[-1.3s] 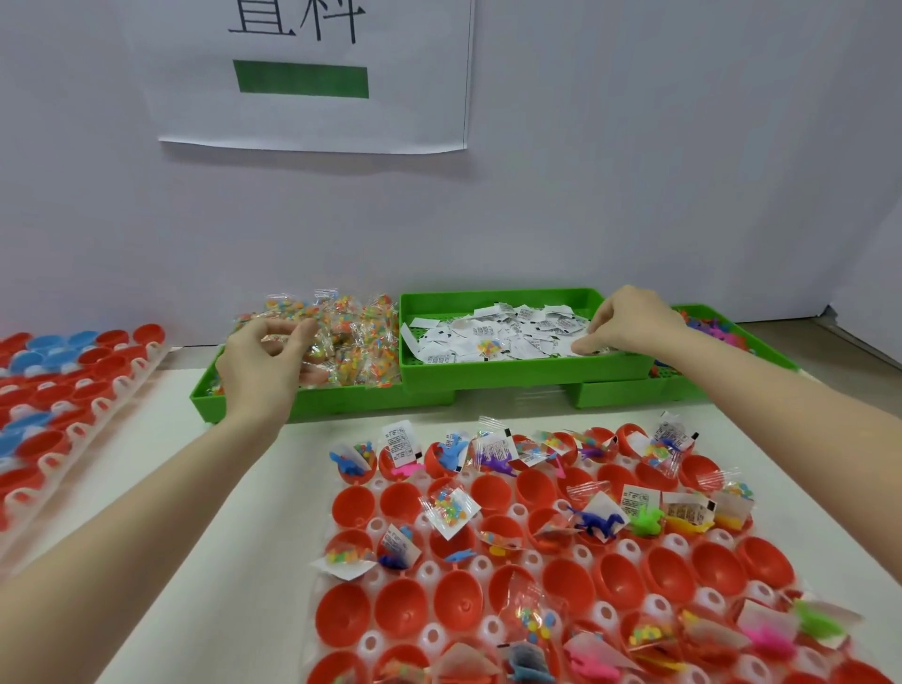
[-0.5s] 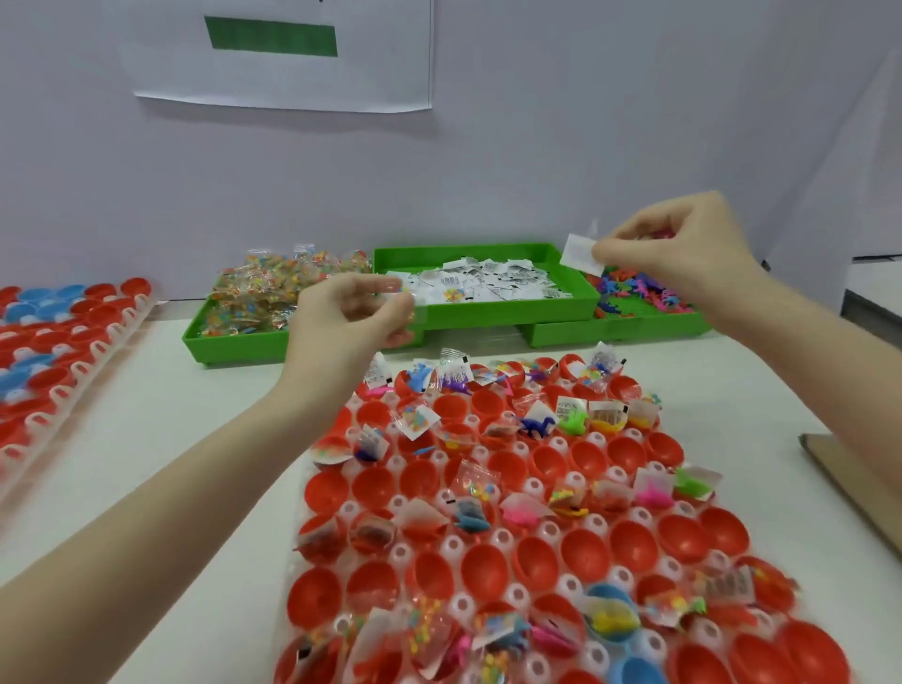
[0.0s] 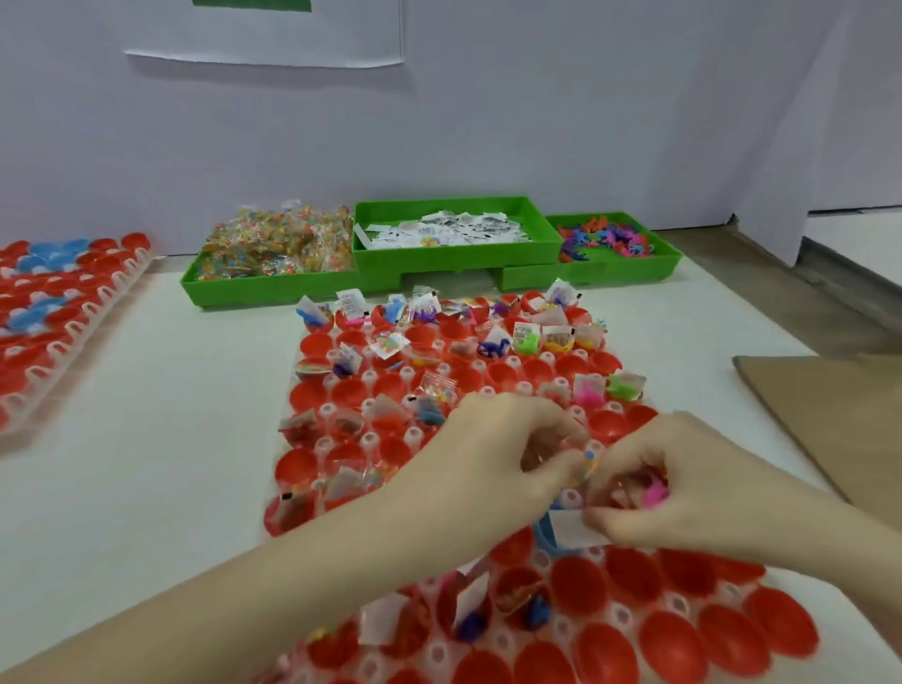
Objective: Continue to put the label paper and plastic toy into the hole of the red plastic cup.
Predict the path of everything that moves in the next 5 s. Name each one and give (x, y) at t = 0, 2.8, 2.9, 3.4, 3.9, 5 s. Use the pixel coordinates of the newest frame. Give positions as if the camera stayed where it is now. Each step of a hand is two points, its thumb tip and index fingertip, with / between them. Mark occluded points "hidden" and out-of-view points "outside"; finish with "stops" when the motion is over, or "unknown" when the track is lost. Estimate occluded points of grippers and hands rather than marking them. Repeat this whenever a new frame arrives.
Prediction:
white label paper: (575, 529) (586, 562) stops
pink plastic toy: (654, 494) (598, 600) stops
clear packet of colorful candy: (589, 463) (567, 567) hidden hidden hidden hidden
left hand: (586, 445)/(597, 436) (322, 279)/(279, 270) (321, 272)/(283, 263) (298, 256)/(279, 262) (261, 236)/(255, 257) (271, 205)/(271, 222)
right hand: (579, 520)/(600, 531) (594, 238)/(603, 251) (589, 205)/(596, 211) (564, 256)/(580, 253) (572, 233)/(612, 236) (477, 237)/(490, 231)

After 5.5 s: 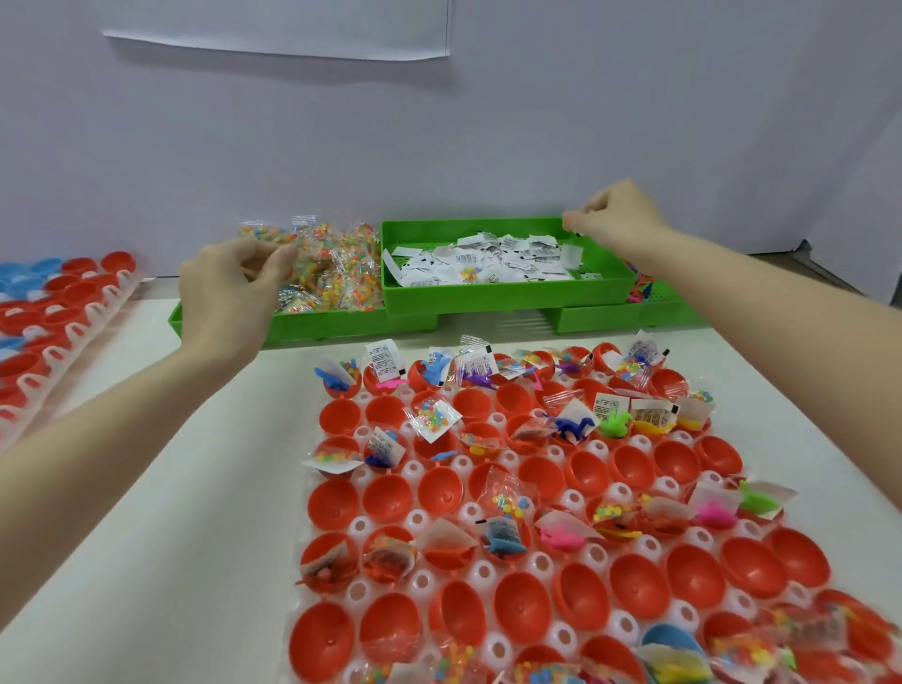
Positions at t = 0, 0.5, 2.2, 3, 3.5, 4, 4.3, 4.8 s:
green plastic toy: hidden (742, 300) outside outside stops
white printed label paper: (575, 226) (683, 296) outside outside stops
left hand: (288, 236)/(289, 249) (612, 333)/(627, 368) outside unknown
right hand: (563, 218)/(576, 228) (650, 368)/(687, 357) outside unknown

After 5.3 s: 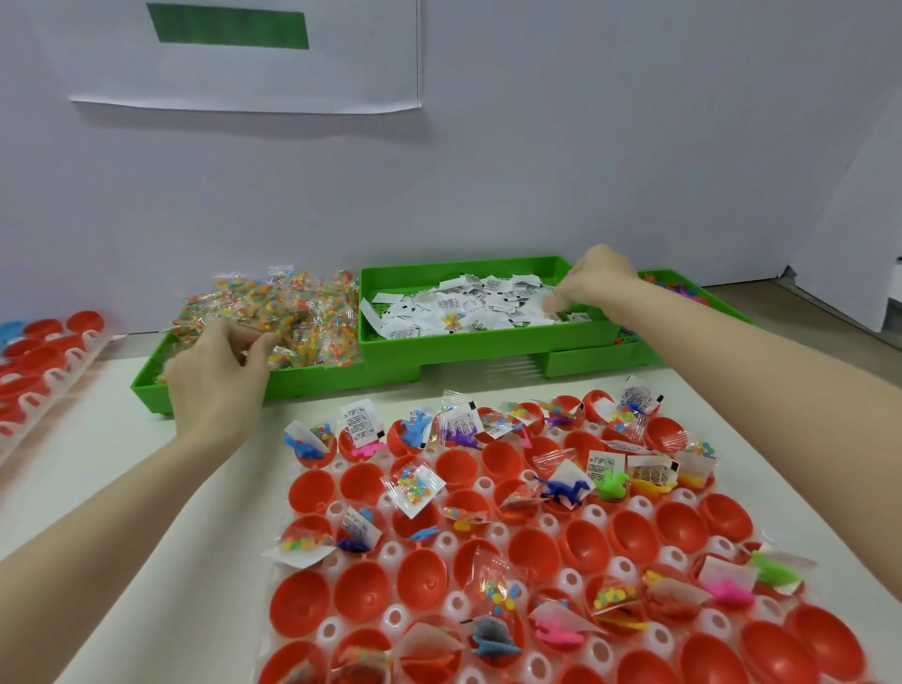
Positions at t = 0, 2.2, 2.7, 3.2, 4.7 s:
clear packet of colorful candy: (242, 348) hidden outside hidden hidden

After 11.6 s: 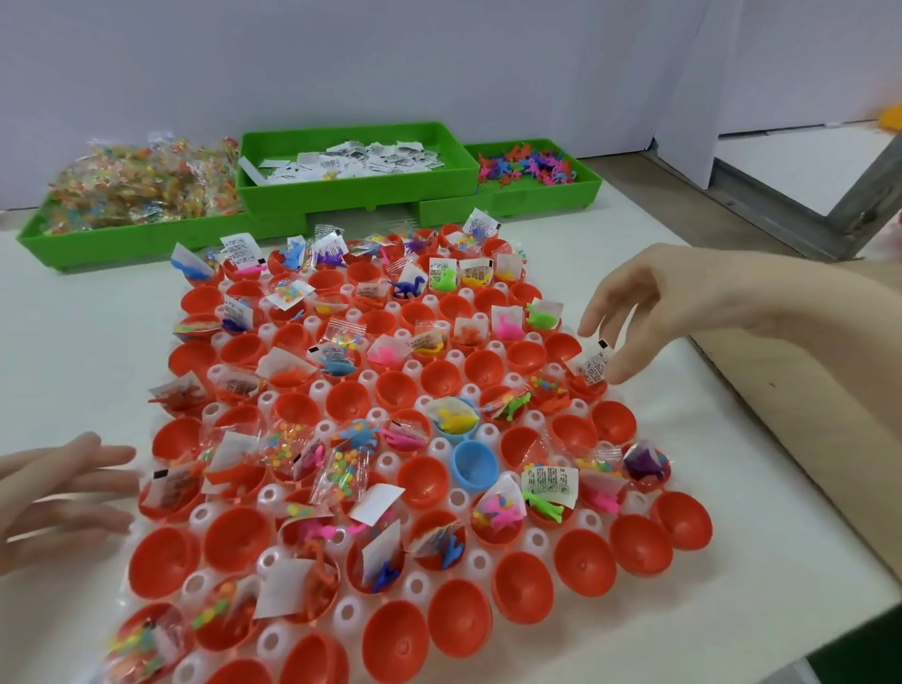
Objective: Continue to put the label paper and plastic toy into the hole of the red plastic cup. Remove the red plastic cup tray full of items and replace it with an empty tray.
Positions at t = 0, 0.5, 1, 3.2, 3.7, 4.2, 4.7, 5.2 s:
tray of red cups filled with toys and labels: (395, 402) (396, 398) (410, 392) outside outside hidden hidden hidden
right hand: (600, 386)/(580, 350) (574, 314)/(559, 353) (588, 354)/(569, 350) unknown

